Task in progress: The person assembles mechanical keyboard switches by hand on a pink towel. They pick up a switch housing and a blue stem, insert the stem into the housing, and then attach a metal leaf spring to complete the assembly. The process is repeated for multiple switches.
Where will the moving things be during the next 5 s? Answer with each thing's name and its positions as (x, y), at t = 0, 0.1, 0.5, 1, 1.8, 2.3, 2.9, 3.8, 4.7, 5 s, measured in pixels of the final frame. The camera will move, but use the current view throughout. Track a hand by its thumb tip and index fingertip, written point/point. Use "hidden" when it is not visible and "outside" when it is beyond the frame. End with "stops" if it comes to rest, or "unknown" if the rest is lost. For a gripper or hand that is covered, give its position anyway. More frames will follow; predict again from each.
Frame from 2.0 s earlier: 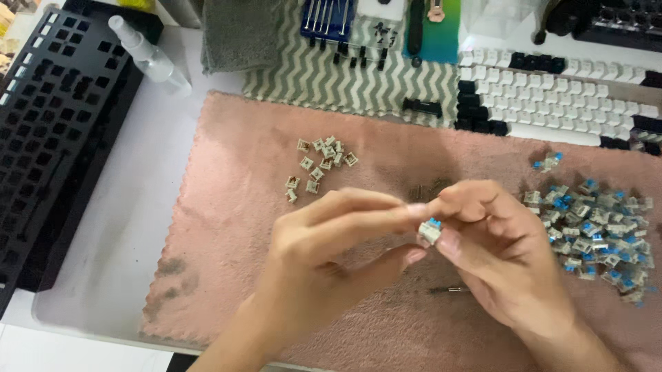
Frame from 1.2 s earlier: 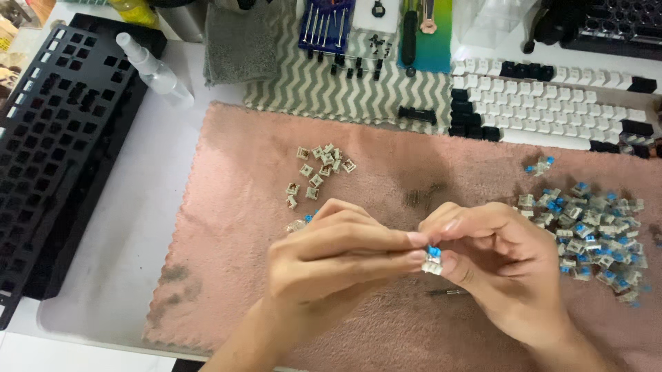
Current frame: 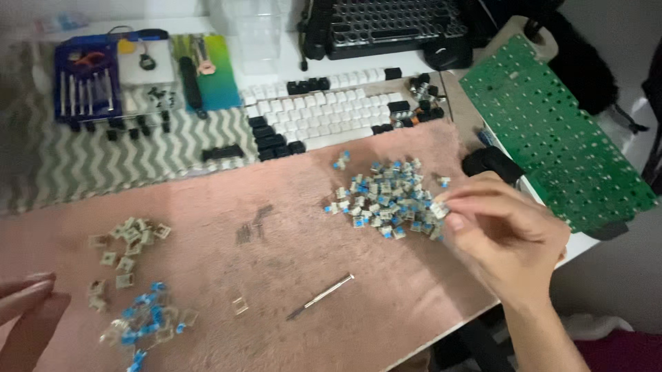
beige switch bottom housing: hidden hidden hidden hidden (157, 225) (161, 224) (128, 219) hidden (122, 216) (134, 231)
clear switch top housing: (188, 316) (188, 316) (188, 316) (188, 316) (188, 316) (188, 316) (188, 316) (188, 316) (178, 318) (203, 295)
blue switch stem: (181, 328) (181, 328) (181, 328) (181, 328) (181, 328) (181, 328) (175, 331) (249, 284) hidden hidden
right hand: (446, 215)/(453, 199) (451, 219)/(453, 202) (403, 202)/(400, 181) (259, 255)/(246, 245) (222, 326)/(211, 308) (240, 274)/(217, 270) (154, 344)/(150, 336) (226, 288)/(218, 289) (172, 342)/(154, 325) (200, 301)/(187, 290)

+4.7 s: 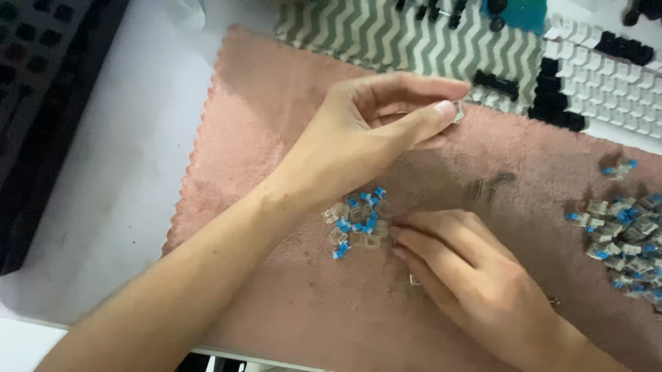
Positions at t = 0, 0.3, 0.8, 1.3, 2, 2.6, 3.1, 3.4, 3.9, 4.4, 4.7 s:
beige switch bottom housing: (457, 112) (471, 139) (451, 181) (464, 193) (461, 202) (460, 202) (466, 201) (463, 202) (466, 209) (458, 206) (460, 208)
clear switch top housing: (395, 234) (438, 230) (503, 192) (506, 202) (509, 215) (505, 215) (507, 213) (506, 213) (508, 225) (500, 223) (500, 216)
blue switch stem: hidden hidden (498, 200) (507, 208) (507, 217) (520, 220) (523, 222) (523, 222) (506, 231) (488, 226) (482, 218)
left hand: (449, 115)/(468, 94) (470, 129)/(488, 131) (511, 189)/(501, 195) (510, 203)/(525, 193) (511, 214)/(525, 211) (510, 214)/(521, 213) (513, 219)/(522, 204) (509, 219)/(520, 202) (511, 215)/(528, 222) (505, 209)/(516, 220) (509, 215)/(514, 217)
right hand: (403, 260)/(392, 233) (456, 242)/(448, 224) (528, 200)/(516, 188) (546, 206)/(547, 196) (552, 215)/(547, 204) (572, 218)/(564, 209) (577, 220)/(568, 210) (575, 222)/(566, 210) (566, 227)/(550, 221) (545, 222)/(526, 218) (524, 236)/(510, 215)

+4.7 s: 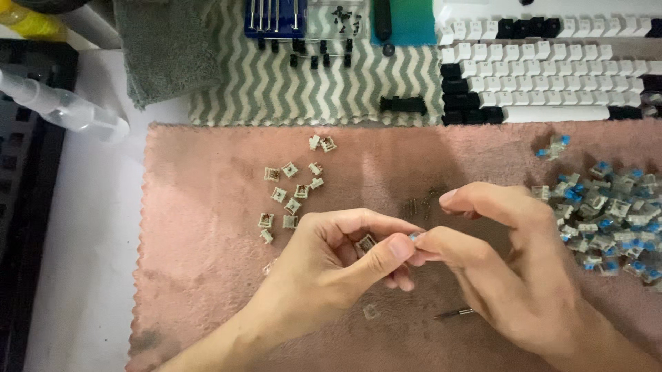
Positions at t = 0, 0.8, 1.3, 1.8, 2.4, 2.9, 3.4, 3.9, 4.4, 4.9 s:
beige switch bottom housing: (366, 244) (349, 220) hidden hidden hidden hidden hidden hidden hidden hidden
clear switch top housing: (414, 239) (361, 196) (376, 188) (378, 202) (384, 210) (374, 199) (393, 220) (408, 237) (390, 216) (382, 221)
blue switch stem: (413, 238) (360, 194) (371, 199) (380, 202) (385, 208) (372, 198) (393, 220) (408, 237) (388, 216) (382, 221)
small metal spring: hidden hidden (410, 202) (396, 215) (387, 212) (381, 210) (401, 234) (427, 244) (415, 236) (404, 228)
left hand: (407, 242)/(423, 239) (347, 188)/(373, 202) (365, 189)/(384, 195) (373, 204)/(393, 203) (380, 216)/(399, 206) (364, 208)/(383, 195) (386, 227)/(408, 221) (404, 243)/(420, 237) (375, 217)/(413, 215) (369, 226)/(409, 220)
right hand: (449, 249)/(425, 234) (428, 220)/(420, 190) (417, 220)/(413, 208) (408, 235)/(399, 219) (412, 240)/(404, 227) (430, 225)/(416, 205) (423, 255)/(423, 233) (445, 251)/(451, 241) (428, 248)/(442, 220) (389, 255)/(388, 234)

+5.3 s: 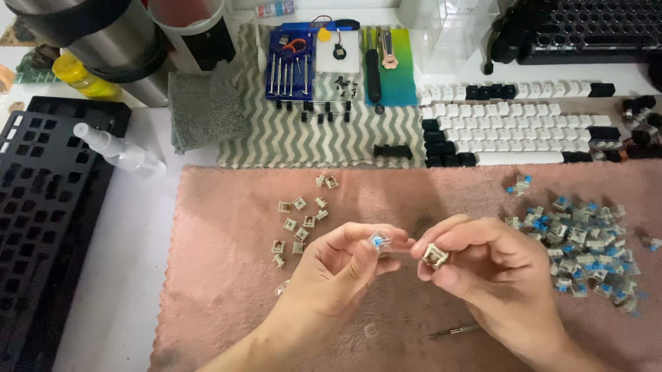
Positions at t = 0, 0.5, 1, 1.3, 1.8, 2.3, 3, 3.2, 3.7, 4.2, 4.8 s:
beige switch bottom housing: (434, 255) (447, 244) (448, 248) (447, 249) (444, 250) (431, 276) (415, 275) (413, 273) (412, 265) (411, 257) (417, 284)
clear switch top housing: (378, 241) (386, 253) (385, 256) (384, 256) (389, 260) (394, 268) (403, 270) (402, 267) (403, 261) (405, 255) (404, 283)
blue switch stem: (376, 241) (385, 253) (384, 256) (383, 255) (389, 260) (395, 268) (399, 268) (398, 265) hidden hidden hidden
small metal spring: (386, 241) (395, 255) (390, 258) (392, 258) (399, 262) (406, 271) hidden hidden hidden hidden hidden
left hand: (373, 244)/(397, 240) (385, 258)/(401, 258) (379, 261)/(403, 261) (379, 264)/(397, 262) (385, 267)/(398, 266) (392, 273)/(405, 273) (406, 282)/(412, 270) (407, 280)/(416, 266) (404, 268)/(418, 265) (399, 264)/(422, 251) (402, 290)/(413, 283)
right hand: (437, 275)/(439, 251) (464, 256)/(448, 233) (453, 267)/(439, 232) (454, 270)/(449, 241) (452, 270)/(450, 238) (428, 284)/(448, 259) (419, 282)/(435, 258) (422, 283)/(430, 261) (423, 276)/(413, 259) (421, 271)/(422, 255) (421, 290)/(427, 269)

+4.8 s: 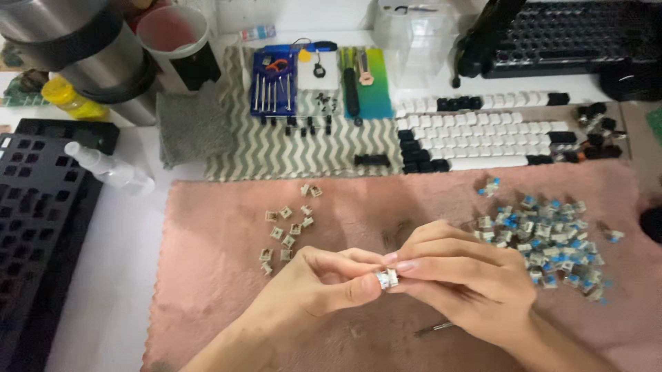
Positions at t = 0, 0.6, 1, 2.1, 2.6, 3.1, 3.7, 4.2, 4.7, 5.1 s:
beige switch bottom housing: (392, 278) (396, 280) (394, 292) (391, 283) (390, 273) (389, 273) (379, 265) (385, 272) stops
clear switch top housing: (383, 280) (383, 285) (385, 294) (385, 278) (384, 269) (383, 269) (370, 264) (377, 272) stops
blue switch stem: hidden (382, 285) (383, 293) (383, 277) (381, 267) (373, 265) (364, 263) (371, 273) stops
left hand: (381, 286)/(392, 280) (378, 287)/(389, 284) (384, 302)/(395, 290) (387, 294)/(388, 278) (384, 277)/(394, 267) (386, 274)/(392, 266) (371, 273)/(370, 252) (370, 277)/(377, 254) (369, 275)/(379, 252) (371, 270)/(382, 253)
right hand: (397, 285)/(400, 264) (399, 288)/(406, 263) (403, 297)/(405, 278) (416, 288)/(401, 272) (426, 282)/(417, 278) (432, 288)/(418, 284) (401, 278)/(394, 252) (397, 283)/(393, 266) (397, 279)/(412, 268) (394, 277)/(411, 269)

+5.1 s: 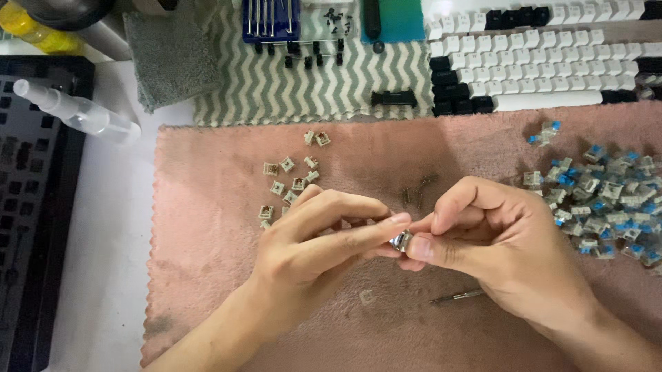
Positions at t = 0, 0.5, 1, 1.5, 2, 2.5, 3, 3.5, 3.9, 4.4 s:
beige switch bottom housing: (404, 241) (407, 258) (410, 231) (402, 238) (402, 244) (409, 223) (410, 235) (407, 240) (405, 242) (498, 189)
clear switch top housing: (397, 241) (401, 258) (402, 231) (398, 242) (400, 249) (407, 230) (406, 239) (403, 243) (400, 246) hidden
blue switch stem: (393, 241) (397, 258) (397, 231) (396, 245) (399, 252) (406, 233) (404, 242) (401, 244) (396, 248) hidden
left hand: (389, 239)/(404, 221) (395, 263)/(410, 239) (396, 241)/(402, 216) (395, 252)/(390, 231) (392, 251)/(389, 239) (395, 236)/(395, 223) (391, 237)/(397, 227) (389, 240)/(397, 234) (388, 245)/(399, 234) (340, 196)/(359, 183)
right hand: (417, 244)/(439, 236) (415, 256)/(452, 255) (427, 231)/(455, 226) (413, 249)/(411, 232) (412, 248)/(410, 241) (427, 224)/(420, 210) (429, 236)/(421, 222) (422, 244)/(415, 228) (422, 242)/(416, 229) (510, 200)/(510, 194)

